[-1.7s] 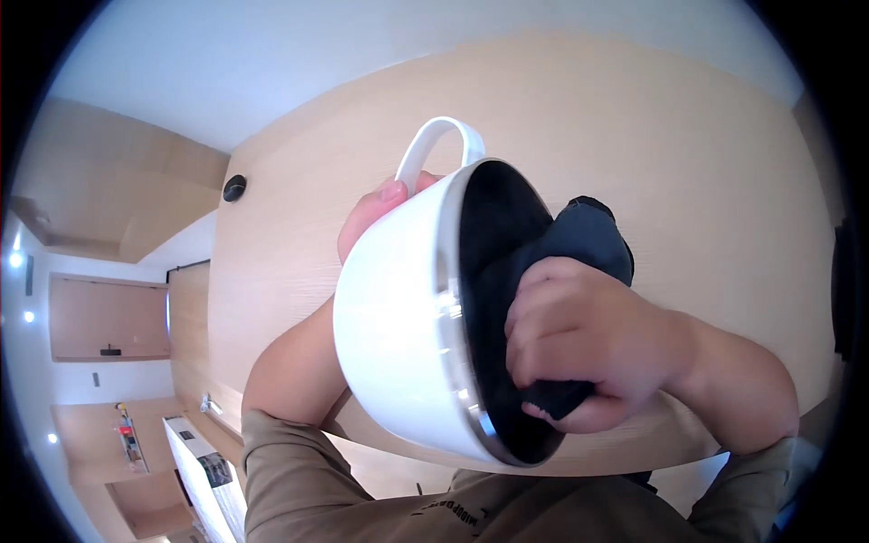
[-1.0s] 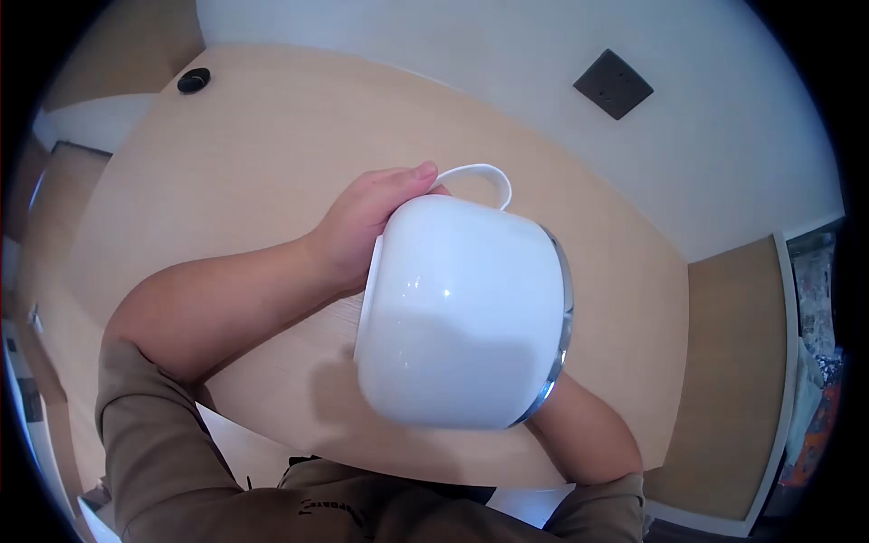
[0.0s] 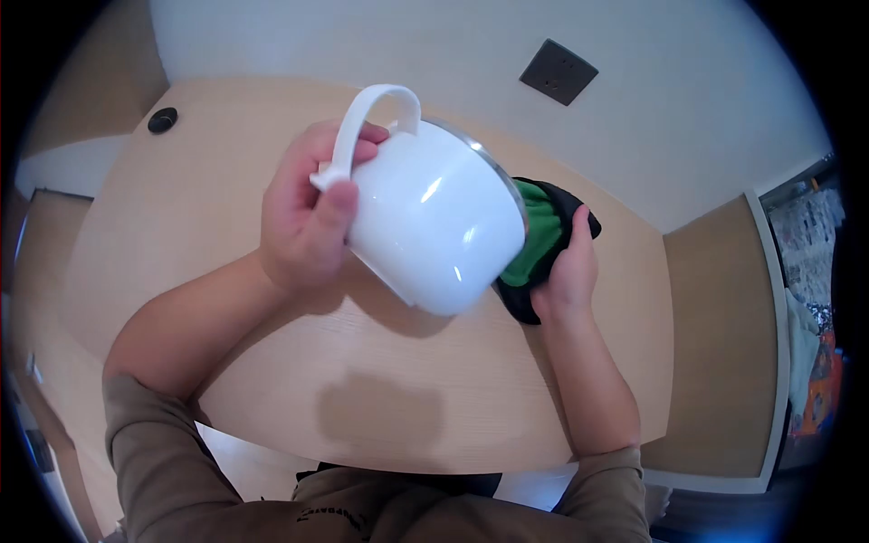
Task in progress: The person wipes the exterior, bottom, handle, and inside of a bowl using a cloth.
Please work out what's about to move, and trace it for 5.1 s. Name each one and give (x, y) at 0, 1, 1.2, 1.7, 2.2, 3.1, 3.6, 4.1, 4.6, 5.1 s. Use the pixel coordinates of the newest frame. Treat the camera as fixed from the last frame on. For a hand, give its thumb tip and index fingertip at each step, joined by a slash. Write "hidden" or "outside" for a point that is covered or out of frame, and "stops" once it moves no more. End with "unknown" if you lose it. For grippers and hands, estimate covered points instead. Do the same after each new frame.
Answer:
white steel-lined bowl with handle: (432, 217) (473, 217) (473, 217) (473, 215) (488, 230) (476, 282) (464, 285) (462, 308) stops
black and green cloth: (543, 244) (556, 231) (558, 231) (568, 230) (578, 230) (594, 256) (624, 250) (577, 329) (575, 342) (567, 341)
left hand: (350, 186)/(370, 158) (398, 275)/(420, 251) (407, 253)/(419, 228) (397, 223)/(398, 215) (410, 223)/(415, 219) (386, 244)/(387, 251) (377, 213)/(382, 231) (422, 301)/(408, 298) (426, 327)/(421, 323) (427, 316)/(416, 312)
right hand: (587, 206)/(544, 193) (581, 223)/(553, 185) (588, 219)/(556, 186) (592, 242)/(570, 196) (583, 239)/(565, 192) (627, 226)/(596, 203) (709, 236)/(670, 195) (541, 453)/(625, 318) (552, 509)/(648, 320) (549, 498)/(606, 346)

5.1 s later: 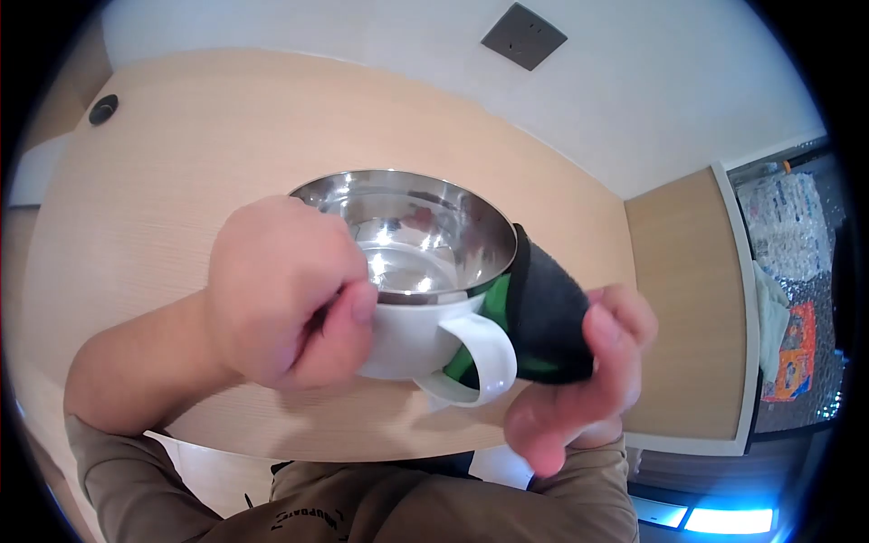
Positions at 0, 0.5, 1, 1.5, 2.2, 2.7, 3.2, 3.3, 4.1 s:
white steel-lined bowl with handle: (414, 276) (415, 269) (409, 280) (388, 274) (399, 239) (379, 243) (379, 239) (375, 251) (386, 224)
black and green cloth: (532, 312) (540, 300) (515, 279) (470, 240) (497, 220) (474, 222) (491, 225) (472, 231) (493, 226)
left hand: (368, 291)/(355, 287) (349, 273)/(330, 281) (315, 238)/(304, 257) (311, 185)/(298, 231) (281, 161)/(333, 168) (309, 155)/(384, 165) (285, 149)/(361, 163) (292, 153)/(364, 167) (268, 148)/(307, 130)
right hand: (526, 487)/(578, 316) (538, 463)/(581, 284) (511, 334)/(540, 265) (454, 347)/(449, 237) (497, 262)/(490, 173) (456, 281)/(474, 167) (479, 273)/(493, 171) (466, 291)/(475, 179) (465, 305)/(477, 174)

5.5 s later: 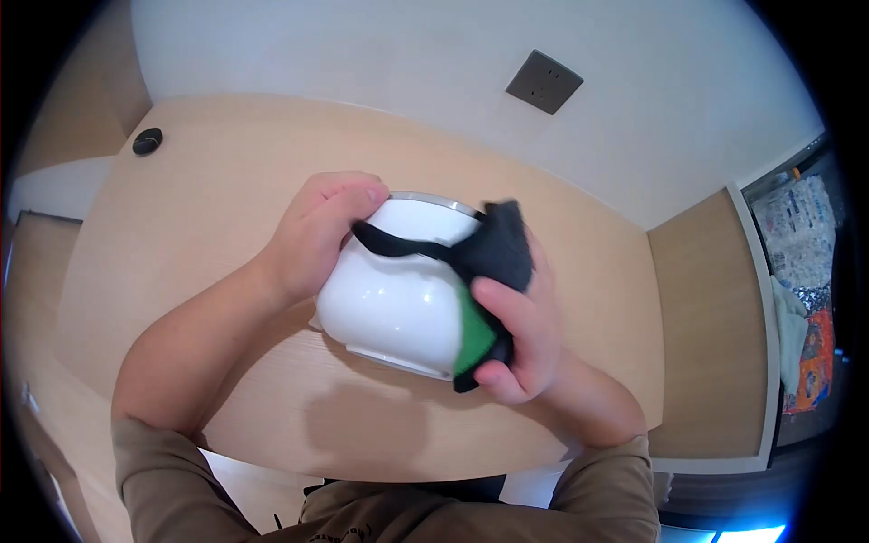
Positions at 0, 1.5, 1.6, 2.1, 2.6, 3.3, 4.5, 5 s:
white steel-lined bowl with handle: (403, 285) (379, 296) (359, 300) (413, 284) (321, 291) (383, 246) (425, 262) (398, 265)
black and green cloth: (489, 278) (429, 260) (407, 260) (508, 311) (370, 250) (502, 240) (517, 280) (446, 230)
left hand: (380, 187)/(376, 232) (384, 215)/(400, 210) (380, 221)/(404, 211) (375, 188)/(358, 228) (361, 208)/(385, 194) (335, 179)/(390, 176) (363, 172)/(393, 165) (360, 192)/(401, 165)
right hand: (467, 364)/(466, 279) (429, 339)/(403, 249) (409, 337)/(380, 250) (455, 385)/(468, 315) (384, 342)/(334, 244) (471, 335)/(503, 167) (481, 345)/(505, 266) (448, 301)/(433, 205)

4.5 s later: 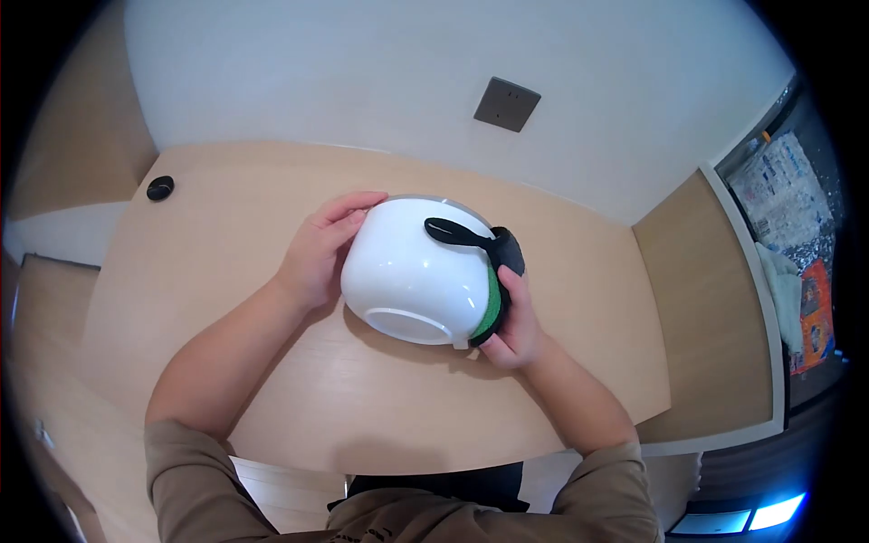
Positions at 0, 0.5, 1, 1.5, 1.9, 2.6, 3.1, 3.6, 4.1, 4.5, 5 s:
white steel-lined bowl with handle: (417, 271) (394, 273) (419, 262) (413, 256) (408, 252) (410, 248) (420, 250) (407, 244) (415, 243) (402, 236) (408, 242)
black and green cloth: (497, 278) (427, 239) (501, 273) (482, 300) (498, 274) (489, 301) (487, 313) (491, 299) (483, 305) (488, 298) (498, 315)
left hand: (359, 202)/(383, 194) (358, 218)/(390, 193) (359, 212)/(378, 181) (353, 273)/(359, 193) (349, 267)/(354, 188) (353, 259)/(352, 184) (367, 266)/(363, 188) (340, 245)/(349, 184) (357, 258)/(355, 183) (325, 219)/(346, 184) (338, 241)/(345, 192)
right hand: (474, 339)/(485, 267) (436, 296)/(414, 220) (478, 316)/(496, 268) (482, 313)/(481, 297) (492, 293)/(502, 258) (486, 291)/(482, 282) (464, 280)/(465, 242) (490, 301)/(488, 272) (469, 274)/(465, 253) (504, 290)/(486, 236) (498, 254)/(490, 258)

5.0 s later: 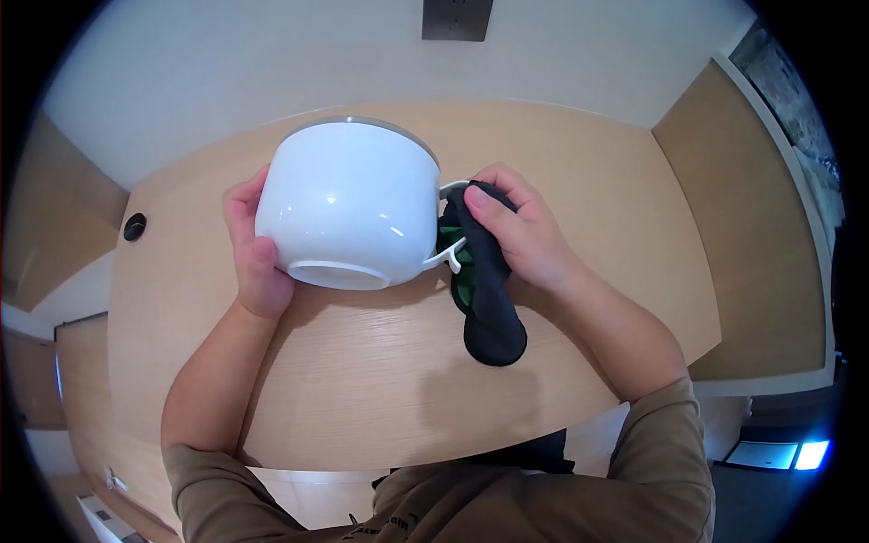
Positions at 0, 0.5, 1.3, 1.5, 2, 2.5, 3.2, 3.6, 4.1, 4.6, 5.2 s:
white steel-lined bowl with handle: (349, 205) (347, 230) (354, 229) (361, 230) (361, 226) (354, 218) (340, 196) (339, 194) (348, 204) (362, 208) (390, 187)
black and green cloth: (485, 271) (493, 295) (483, 287) (486, 296) (503, 236) (471, 270) (456, 238) (473, 241) (460, 255) (500, 239) (525, 206)
left hand: (250, 234)/(268, 171) (226, 233)/(274, 181) (242, 244)/(280, 177) (260, 259)/(279, 174) (246, 232)/(284, 186) (240, 219)/(281, 176) (244, 212)/(263, 173) (254, 217)/(262, 169) (262, 224)/(272, 168) (246, 182)/(309, 158) (385, 300)/(360, 162)
right hand: (466, 191)/(461, 197) (467, 210)/(466, 241) (460, 263)/(465, 233) (455, 256)/(458, 225) (512, 196)/(530, 187) (459, 305)/(453, 253) (442, 278)/(454, 241) (469, 265)/(501, 230) (456, 270)/(473, 237) (463, 237)/(507, 185) (498, 197)/(534, 157)

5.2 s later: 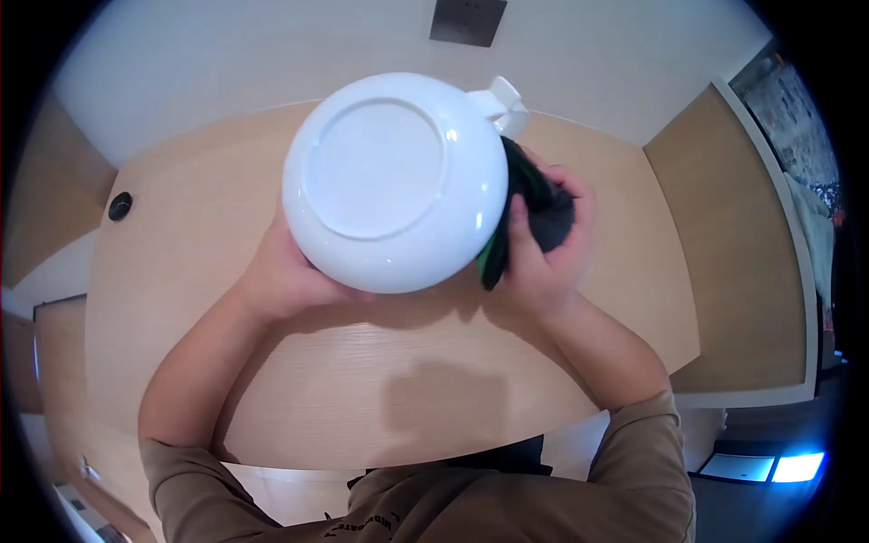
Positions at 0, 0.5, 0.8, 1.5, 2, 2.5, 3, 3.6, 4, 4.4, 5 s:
white steel-lined bowl with handle: (394, 183) (397, 211) (409, 214) (409, 199) (408, 209) (423, 189) (423, 196) (417, 193) (376, 191) (384, 201) (390, 209)
black and green cloth: (525, 213) (489, 272) (533, 245) (515, 255) (536, 202) (532, 206) (509, 224) (512, 197) (356, 203) (385, 126) (374, 220)
left hand: (380, 297)/(363, 154) (345, 302)/(381, 200) (354, 300)/(377, 188) (355, 282)/(319, 154) (372, 308)/(332, 140) (376, 267)/(313, 144) (392, 295)/(363, 178) (347, 207)/(334, 166) (338, 218)/(339, 212) (356, 245)/(345, 218) (374, 259)/(368, 218)
right hand: (500, 202)/(539, 166) (460, 325)/(461, 320) (498, 244)/(559, 202) (466, 270)/(529, 227) (530, 198)/(535, 147) (502, 211)/(537, 168) (476, 228)/(509, 193) (511, 194)/(535, 162) (340, 207)/(330, 170) (361, 116)/(385, 102) (343, 212)/(343, 182)

